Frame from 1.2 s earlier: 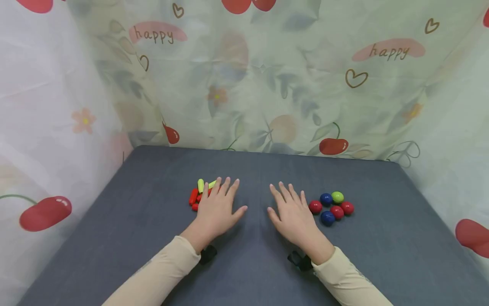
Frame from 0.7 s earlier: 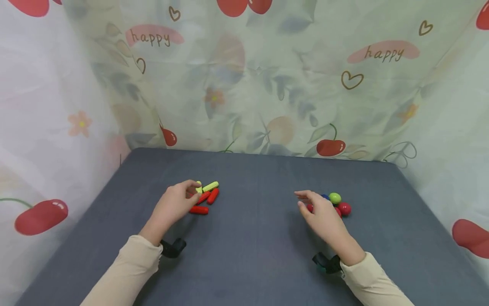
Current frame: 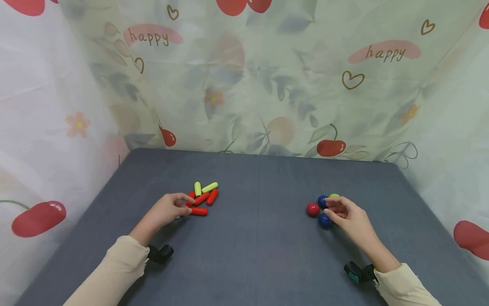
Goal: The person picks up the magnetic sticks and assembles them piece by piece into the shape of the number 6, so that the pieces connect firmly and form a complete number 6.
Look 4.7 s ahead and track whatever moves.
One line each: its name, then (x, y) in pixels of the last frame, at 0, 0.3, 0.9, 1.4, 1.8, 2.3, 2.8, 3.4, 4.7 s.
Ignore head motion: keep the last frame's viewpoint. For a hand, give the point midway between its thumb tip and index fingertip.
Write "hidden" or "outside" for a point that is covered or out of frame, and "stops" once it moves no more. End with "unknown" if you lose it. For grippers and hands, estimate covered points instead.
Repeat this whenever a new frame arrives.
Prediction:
red magnetic stick: (198, 212) (198, 211) (198, 213) (198, 216) (198, 216) (198, 216) (198, 216) (200, 217) (251, 206)
blue magnetic ball: (325, 220) (324, 220) (325, 222) (328, 225) (327, 228) stops
left hand: (195, 205) (196, 207) (197, 211) (198, 213) (198, 214) (198, 214) (198, 214) (200, 213) (247, 205)
right hand: (322, 203) (320, 208) (317, 217) (320, 221) (320, 225) stops

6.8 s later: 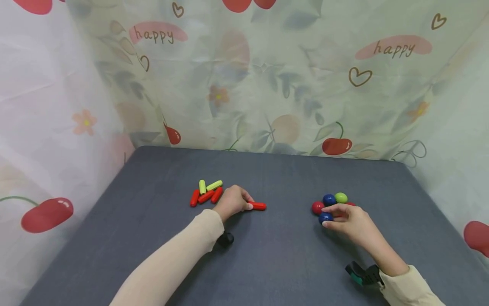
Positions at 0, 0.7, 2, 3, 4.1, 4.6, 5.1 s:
blue magnetic ball: (325, 219) (297, 202) (272, 206) stops
right hand: (318, 216) (293, 198) (269, 202) (268, 202) (273, 200) (300, 187) (332, 185)

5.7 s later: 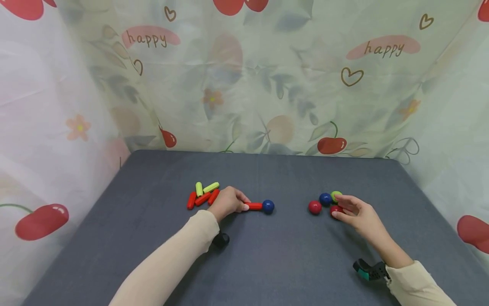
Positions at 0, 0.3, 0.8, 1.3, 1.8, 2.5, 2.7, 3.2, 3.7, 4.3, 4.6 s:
red magnetic ball: (336, 212) (336, 213) (333, 219) (332, 218) (329, 213) (307, 197) (297, 195) (280, 194) (268, 206) (260, 221) (259, 223)
right hand: (329, 201) (329, 208) (326, 217) (326, 216) (323, 209) (302, 193) (293, 192) (275, 191) (263, 204) (256, 220) (255, 222)

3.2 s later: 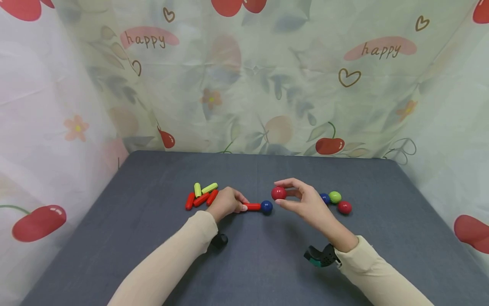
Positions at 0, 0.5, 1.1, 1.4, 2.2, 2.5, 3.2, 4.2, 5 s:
red magnetic ball: (278, 194) (266, 206) (259, 221) (258, 223) stops
right hand: (274, 191) (261, 205) (254, 220) (254, 222) (253, 222) (253, 222) (253, 222) (266, 187) (262, 204)

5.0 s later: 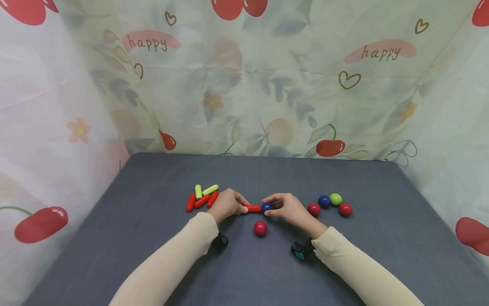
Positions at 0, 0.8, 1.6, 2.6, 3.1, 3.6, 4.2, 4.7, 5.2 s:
red magnetic ball: (261, 229) (261, 229) (261, 229) (260, 228) (244, 206) (234, 201) (237, 208) stops
left hand: (249, 207) (249, 206) (261, 212) (264, 223) (248, 201) (237, 197) (240, 202) stops

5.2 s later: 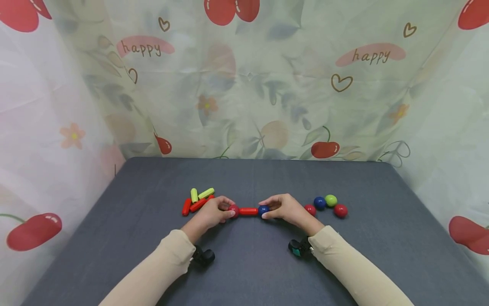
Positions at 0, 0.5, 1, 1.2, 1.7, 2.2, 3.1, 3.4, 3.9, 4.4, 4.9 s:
red magnetic stick: (186, 207) (186, 207) (186, 207) (186, 207) (186, 207) (187, 207) (184, 206) (186, 201) (210, 213) (226, 226) (229, 227)
left hand: (235, 208) (236, 208) (230, 200) (218, 189) (189, 190) (191, 200) (189, 202) (191, 197) (213, 204) (229, 220) (232, 221)

